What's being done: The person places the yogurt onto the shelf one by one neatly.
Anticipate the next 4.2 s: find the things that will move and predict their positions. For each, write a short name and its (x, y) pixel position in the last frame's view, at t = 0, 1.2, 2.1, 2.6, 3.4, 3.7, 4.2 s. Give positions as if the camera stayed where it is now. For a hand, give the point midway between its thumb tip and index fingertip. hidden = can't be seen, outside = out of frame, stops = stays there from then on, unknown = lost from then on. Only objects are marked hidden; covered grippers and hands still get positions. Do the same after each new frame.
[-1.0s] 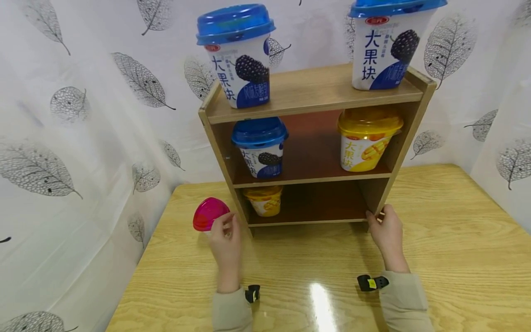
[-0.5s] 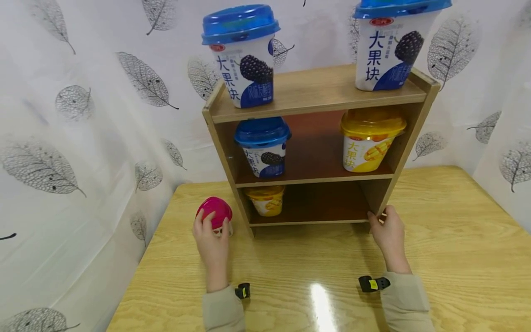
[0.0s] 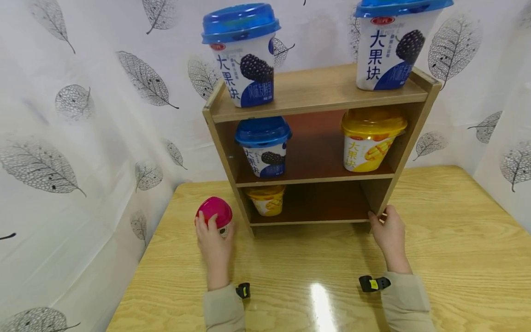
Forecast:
yogurt cup with pink lid: (216, 215) (225, 223) (226, 222) (227, 224) (227, 225) stops
left hand: (224, 220) (227, 229) (230, 223) (229, 229) (234, 229) stops

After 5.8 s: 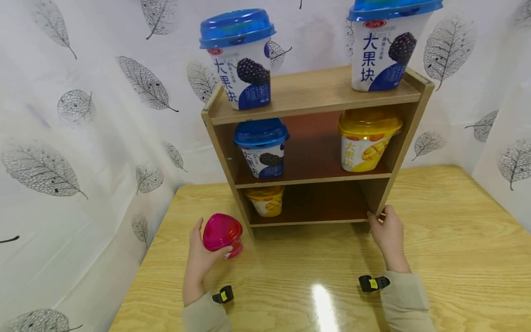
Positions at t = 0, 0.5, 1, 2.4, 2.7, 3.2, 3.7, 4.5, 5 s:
yogurt cup with pink lid: (223, 234) (224, 235) (228, 243) (280, 232) (292, 230) (302, 226) (323, 215) (341, 202) (351, 198)
left hand: (216, 233) (224, 240) (228, 250) (277, 238) (289, 236) (301, 234) (320, 222) (334, 207) (343, 199)

